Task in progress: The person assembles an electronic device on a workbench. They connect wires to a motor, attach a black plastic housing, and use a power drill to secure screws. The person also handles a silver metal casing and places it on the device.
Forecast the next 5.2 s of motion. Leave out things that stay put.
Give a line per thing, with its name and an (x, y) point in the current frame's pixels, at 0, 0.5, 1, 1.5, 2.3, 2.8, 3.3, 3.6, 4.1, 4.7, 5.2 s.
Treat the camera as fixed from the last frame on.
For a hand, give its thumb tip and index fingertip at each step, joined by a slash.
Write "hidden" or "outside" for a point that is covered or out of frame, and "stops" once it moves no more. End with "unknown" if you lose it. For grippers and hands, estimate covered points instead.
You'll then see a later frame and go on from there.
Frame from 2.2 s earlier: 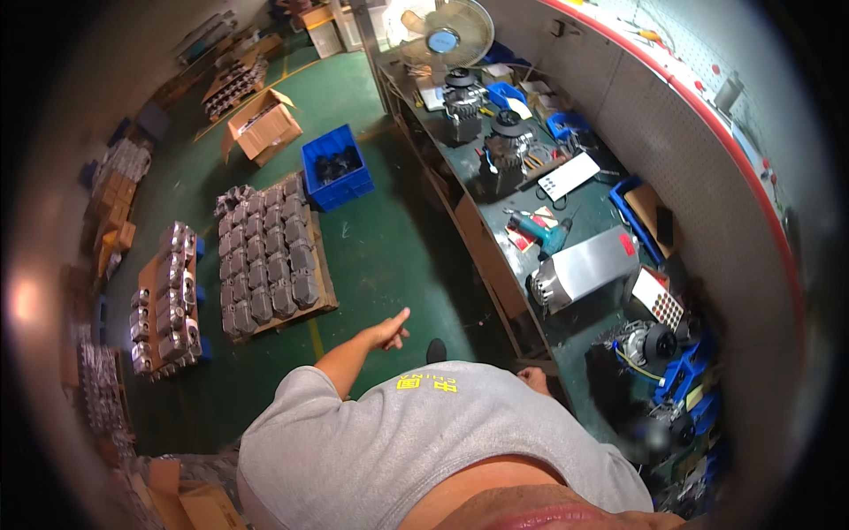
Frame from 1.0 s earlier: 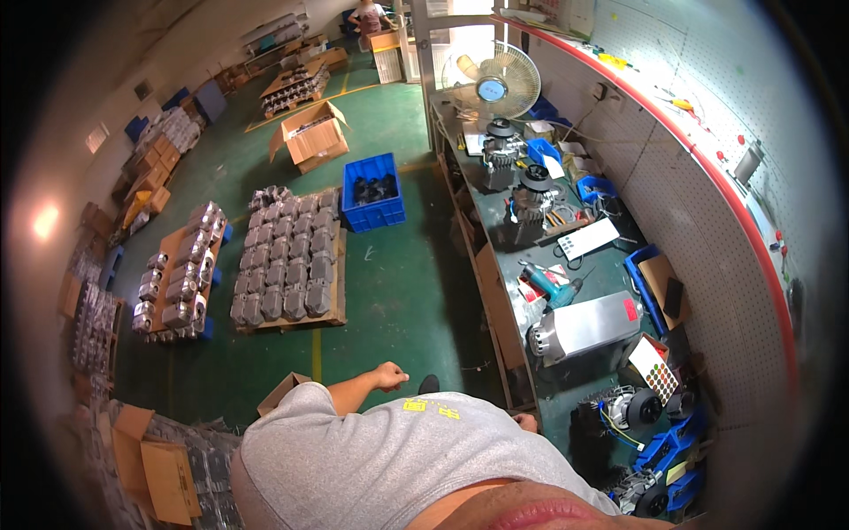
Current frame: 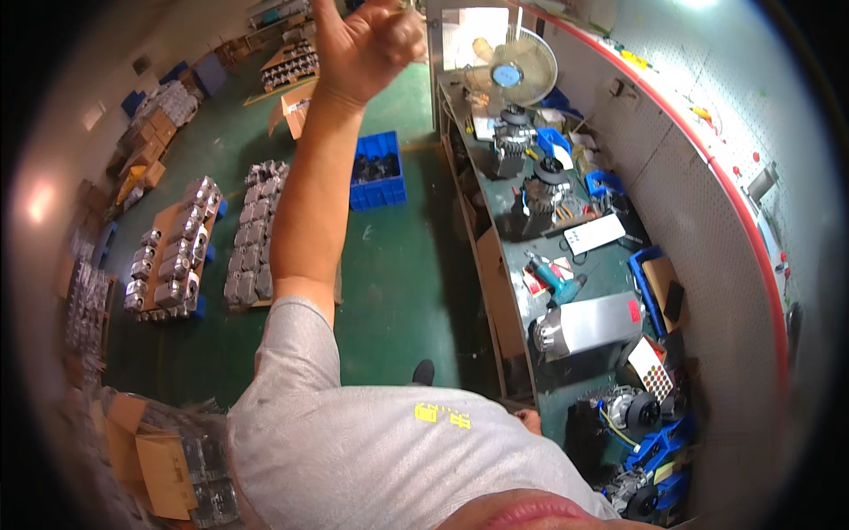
left hand: outside (470, 203)/(471, 247) (455, 271)/(459, 292) (504, 196)/(516, 210) (540, 304)/(562, 285) (566, 228)/(581, 223) (520, 66)/(573, 94) (549, 211)/(558, 234) (616, 127)/(642, 154) (540, 304)/(548, 300) (523, 282)/(531, 276)
right hand: (513, 415)/(514, 414) (513, 409)/(514, 408) (514, 417)/(516, 418) (514, 403)/(513, 405) (505, 421)/(505, 420) (515, 409)/(515, 411) (524, 366)/(525, 370) stops

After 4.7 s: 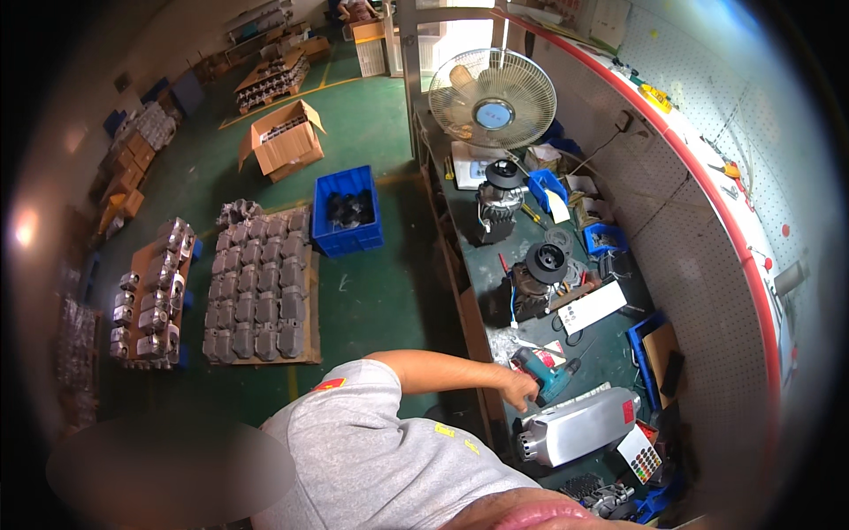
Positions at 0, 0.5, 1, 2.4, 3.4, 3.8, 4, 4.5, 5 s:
teal cordless drill: (544, 375) (544, 375) (544, 375) (544, 375) (551, 381) (471, 407) (438, 434) (436, 441) (439, 382)
left hand: (524, 410)/(533, 400) (505, 396)/(514, 382) (495, 401)/(501, 388) (505, 404)/(504, 397) (529, 382)/(556, 363) (472, 420)/(479, 404) (445, 449)/(451, 433) (432, 454)/(436, 440) (429, 401)/(427, 393)
right hand: (506, 446)/(507, 449) (508, 443)/(509, 447) (509, 444)/(510, 448) (506, 468)/(504, 474) (470, 516)/(471, 516) (510, 463)/(508, 460) (523, 451)/(520, 450) (530, 463)/(527, 460) (514, 444)/(509, 440)

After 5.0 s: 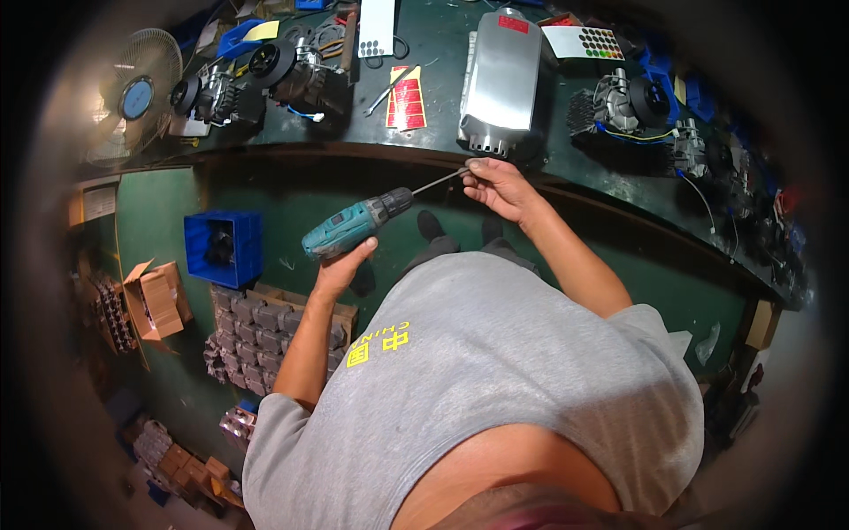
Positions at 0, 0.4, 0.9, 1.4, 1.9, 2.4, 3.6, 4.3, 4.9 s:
teal cordless drill: (348, 229) (346, 195) (361, 173) (441, 93) (438, 84) (379, 146) (368, 270) (362, 267) (337, 269)
left hand: (375, 243)/(369, 239) (373, 204)/(368, 206) (390, 183)/(381, 173) (435, 116)/(429, 97) (441, 114)/(441, 97) (389, 175)/(388, 147) (386, 282)/(374, 282) (376, 279)/(364, 279) (354, 284)/(344, 287)
right hand: (475, 163)/(469, 166) (473, 147)/(469, 154) (480, 143)/(482, 148) (479, 144)/(477, 149) (476, 143)/(476, 149) (481, 141)/(482, 147) (498, 127)/(500, 139) (525, 137)/(516, 149) (533, 94)/(532, 102)

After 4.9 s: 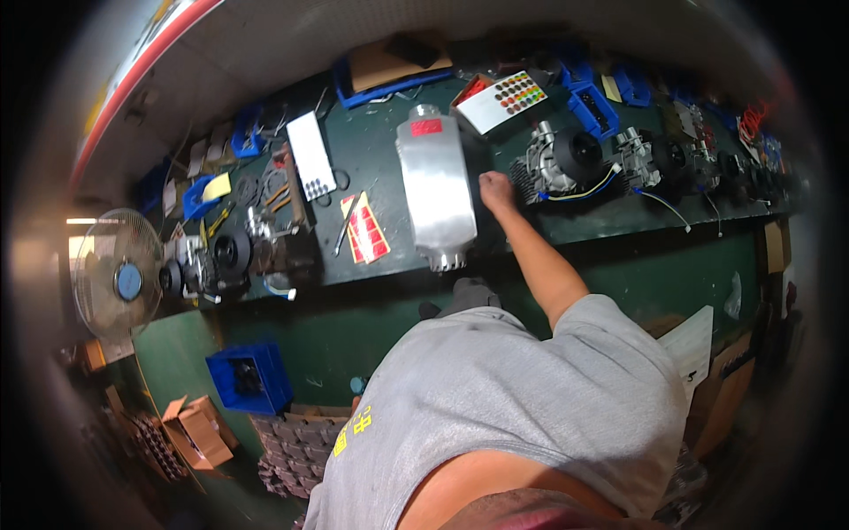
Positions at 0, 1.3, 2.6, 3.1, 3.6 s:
teal cordless drill: (358, 387) (375, 360) (454, 344) (471, 368) (529, 363)
left hand: (378, 395)/(370, 399) (389, 371)/(381, 374) (473, 355)/(459, 359) (490, 366)/(475, 371) (548, 368)/(538, 379)
right hand: (479, 173)/(481, 180) (508, 204)/(503, 208) (638, 262)/(636, 263) (650, 156)/(650, 148) (628, 141)/(625, 137)

